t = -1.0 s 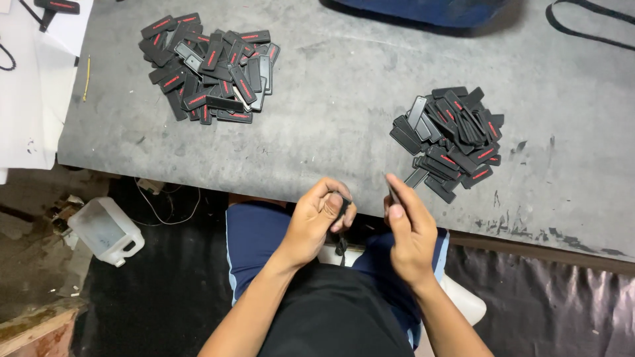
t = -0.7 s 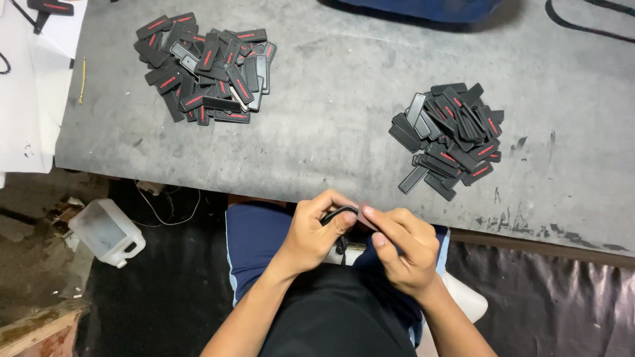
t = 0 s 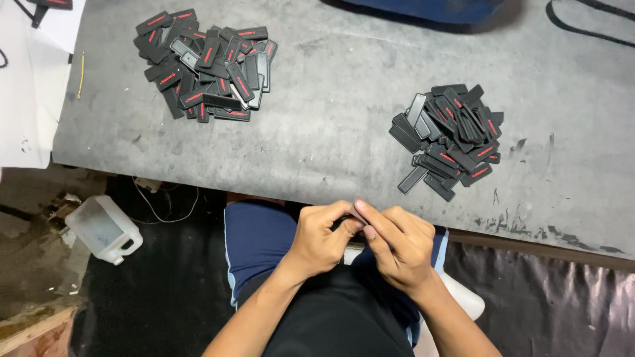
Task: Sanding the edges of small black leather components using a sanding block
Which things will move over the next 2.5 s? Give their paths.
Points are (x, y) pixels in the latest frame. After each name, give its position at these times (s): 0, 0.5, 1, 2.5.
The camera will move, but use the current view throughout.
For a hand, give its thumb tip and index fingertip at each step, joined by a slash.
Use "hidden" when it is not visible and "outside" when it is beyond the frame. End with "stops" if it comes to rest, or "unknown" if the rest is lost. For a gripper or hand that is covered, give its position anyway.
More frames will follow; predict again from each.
thin sanding block: (360, 216) (359, 214) (365, 223) (379, 189)
left hand: (362, 218)/(362, 220) (362, 217)/(360, 222) (343, 212)/(348, 217) (342, 219)/(347, 232)
right hand: (368, 226)/(361, 204) (369, 225)/(359, 203) (376, 239)/(369, 214) (379, 206)/(378, 173)

